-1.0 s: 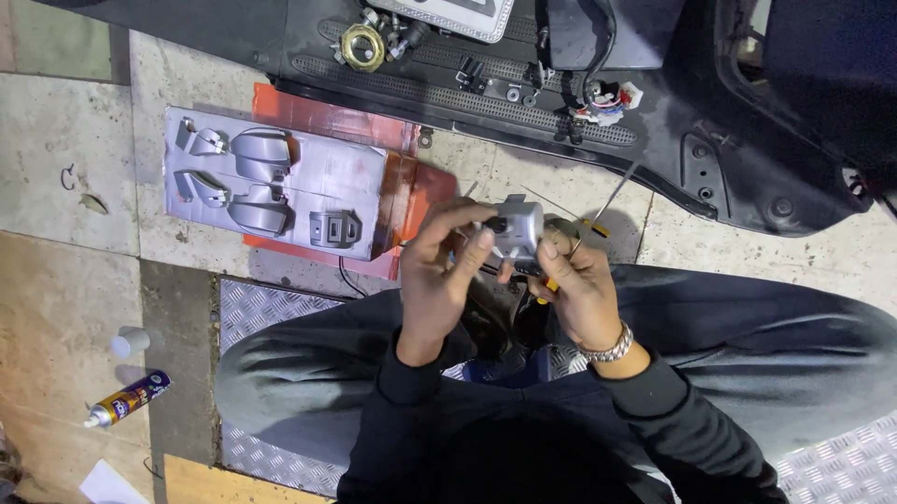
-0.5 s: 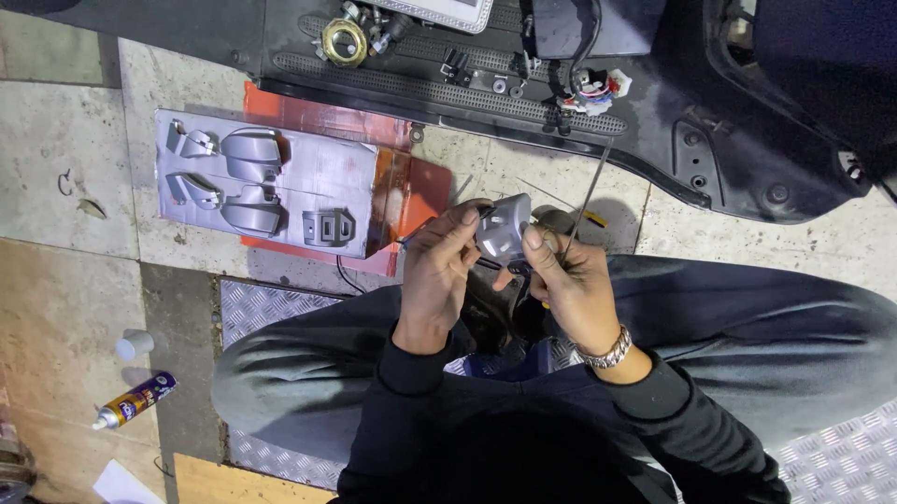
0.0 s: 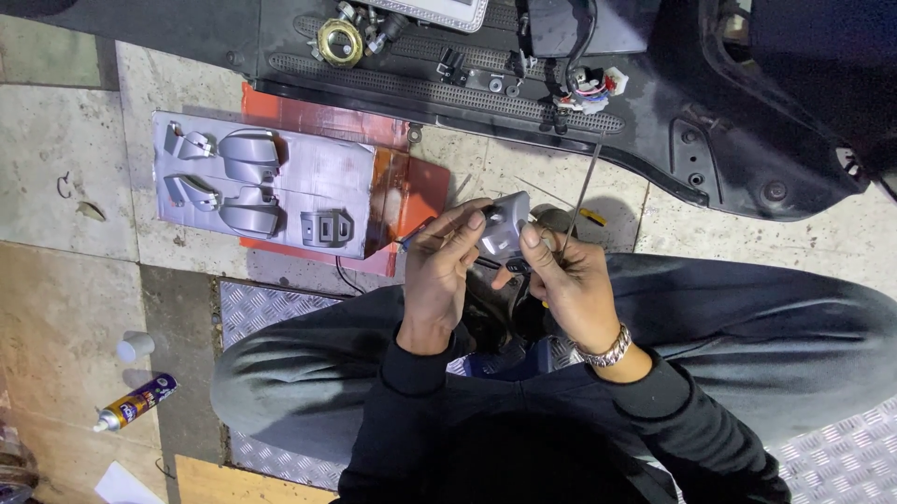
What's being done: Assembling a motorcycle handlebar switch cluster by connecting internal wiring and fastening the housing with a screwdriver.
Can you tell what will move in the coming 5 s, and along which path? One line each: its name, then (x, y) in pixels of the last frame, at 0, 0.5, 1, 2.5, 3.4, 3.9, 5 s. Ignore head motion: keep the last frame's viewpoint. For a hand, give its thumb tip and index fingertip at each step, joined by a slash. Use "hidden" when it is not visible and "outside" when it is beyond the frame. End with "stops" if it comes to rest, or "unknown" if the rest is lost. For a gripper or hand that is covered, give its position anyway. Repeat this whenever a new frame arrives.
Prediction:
silver switch housing: (502, 228) (500, 231) (498, 236) (497, 238) (515, 242) (514, 242) (494, 245)
long yellow-handled screwdriver: (573, 230) (569, 223) (573, 221) (575, 222) (574, 249) (573, 250) (567, 282)
small black rocker switch: (485, 224) (487, 226) (486, 243) (466, 245) (486, 246) (489, 245) (475, 254)
left hand: (477, 220)/(484, 202) (486, 238)/(479, 215) (483, 255)/(478, 242) (479, 264)/(461, 245) (473, 251)/(476, 225) (490, 251)/(485, 234) (456, 254)/(463, 252)
right hand: (534, 231)/(535, 277) (530, 232)/(530, 263) (535, 253)/(518, 260) (537, 249)/(515, 250) (517, 260)/(514, 249) (513, 262)/(508, 250) (498, 278)/(502, 240)

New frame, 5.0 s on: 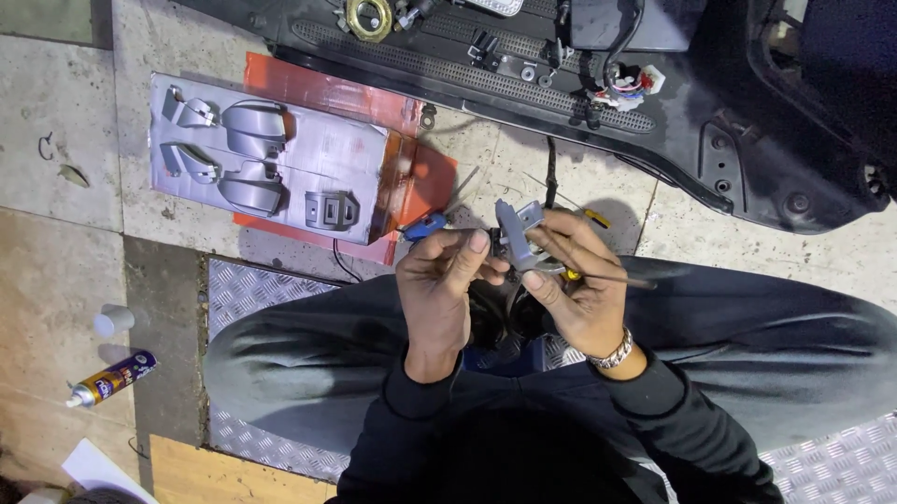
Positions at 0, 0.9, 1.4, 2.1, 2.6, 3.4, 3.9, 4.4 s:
silver switch housing: (520, 234) (519, 241) (515, 254) (519, 263) (518, 268) (510, 244) (519, 222) (535, 208)
long yellow-handled screwdriver: (596, 277) (612, 230) (593, 242) (595, 220) (591, 223) (593, 225) (604, 215) (618, 205)
small black rocker switch: (496, 242) (518, 242) (518, 250) (519, 232) (523, 236) (516, 238) (520, 219) (537, 198)
left hand: (477, 241)/(483, 239) (488, 243)/(470, 204) (504, 257)/(494, 232) (503, 229)/(502, 220) (518, 234)/(512, 227) (514, 239)/(502, 215) (524, 228)/(522, 202) (477, 50)/(483, 7)
right hand: (523, 269)/(529, 229) (562, 258)/(530, 249) (535, 251)/(531, 260) (537, 233)/(533, 248) (543, 227)/(546, 276) (529, 243)/(523, 243) (527, 242)/(524, 225) (562, 222)/(551, 206)

